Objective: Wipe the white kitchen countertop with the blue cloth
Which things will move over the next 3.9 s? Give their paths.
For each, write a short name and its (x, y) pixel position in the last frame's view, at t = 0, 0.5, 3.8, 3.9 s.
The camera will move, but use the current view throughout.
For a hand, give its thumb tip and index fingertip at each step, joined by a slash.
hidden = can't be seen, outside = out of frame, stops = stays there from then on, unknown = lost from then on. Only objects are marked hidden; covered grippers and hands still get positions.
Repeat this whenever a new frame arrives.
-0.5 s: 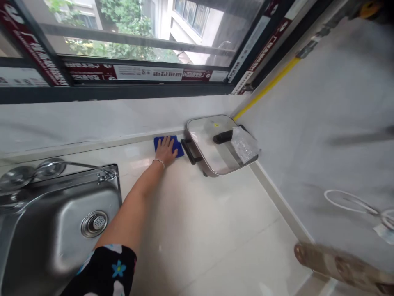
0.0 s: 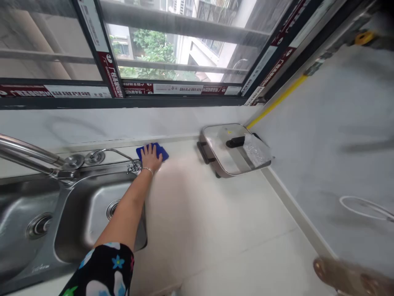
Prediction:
blue cleaning cloth: (153, 154) (156, 193) outside outside
left hand: (162, 155)/(156, 146) (164, 200)/(161, 184) outside outside/(40, 290)

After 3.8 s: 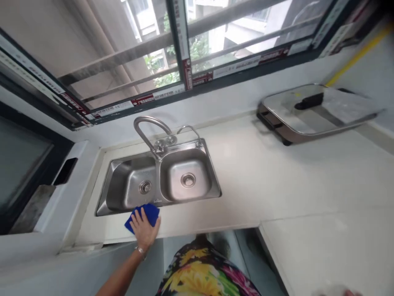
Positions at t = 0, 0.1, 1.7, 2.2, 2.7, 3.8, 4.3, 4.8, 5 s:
blue cleaning cloth: (143, 219) (162, 217) (248, 204) (250, 181) (256, 209) (310, 244) (341, 276) (360, 295) outside
left hand: (157, 218)/(141, 210) (176, 223)/(162, 207) (232, 182)/(242, 184) (239, 184)/(248, 176) (245, 192)/(250, 190) (265, 226)/(285, 229) (257, 180)/(258, 171) (258, 180)/(260, 169) (260, 180)/(261, 168)

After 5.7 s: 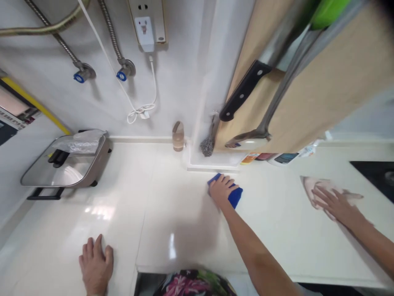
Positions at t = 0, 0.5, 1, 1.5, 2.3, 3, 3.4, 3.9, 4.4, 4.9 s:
blue cleaning cloth: (225, 190) (172, 178) (171, 169) (164, 184) (157, 151) (167, 200) (194, 225) (250, 228) (264, 200) (266, 172)
left hand: (106, 247)/(100, 236) (105, 249)/(99, 238) (104, 251)/(99, 240) (102, 238)/(99, 230) (111, 198)/(105, 191) (111, 200)/(104, 194) (139, 197)/(136, 188) (156, 193)/(152, 184) stops
right hand: (215, 182)/(223, 176) (162, 178)/(163, 168) (162, 166)/(164, 158) (168, 189)/(161, 180) (156, 155)/(155, 148) (171, 207)/(166, 195) (198, 235)/(194, 220) (252, 233)/(254, 218) (259, 199)/(267, 192) (261, 169)/(270, 166)

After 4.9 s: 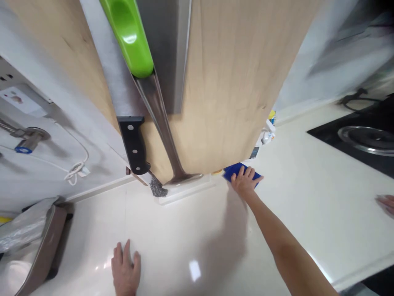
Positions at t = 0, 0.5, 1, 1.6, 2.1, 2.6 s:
blue cleaning cloth: (242, 175) (228, 198) (201, 262) (266, 277) (312, 248) (283, 267)
right hand: (236, 174)/(243, 167) (224, 201)/(227, 188) (196, 269)/(198, 245) (263, 283)/(266, 260) (308, 253)/(317, 238) (275, 273)/(284, 254)

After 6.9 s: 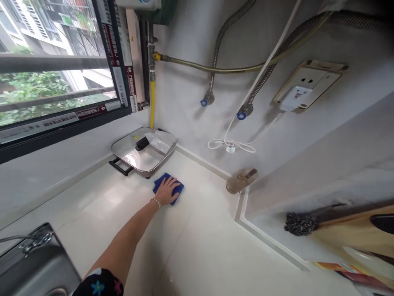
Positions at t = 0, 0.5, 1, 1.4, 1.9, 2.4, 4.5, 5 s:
blue cleaning cloth: (168, 188) (179, 164) (180, 157) (186, 163) (218, 211) (185, 265) (137, 209) (167, 227)
left hand: (177, 193)/(180, 185) (187, 168)/(188, 162) (188, 159)/(188, 154) (195, 166)/(194, 159) (229, 225)/(232, 211) (188, 290)/(201, 269) (149, 210)/(149, 198) unknown

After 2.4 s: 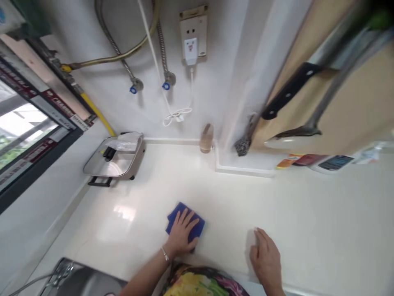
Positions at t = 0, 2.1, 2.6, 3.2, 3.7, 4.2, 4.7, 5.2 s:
blue cleaning cloth: (186, 226) (133, 210) (162, 209) (201, 207) (279, 230) (280, 227) (350, 217) (311, 179)
left hand: (195, 241)/(199, 222) (143, 205)/(139, 197) unknown

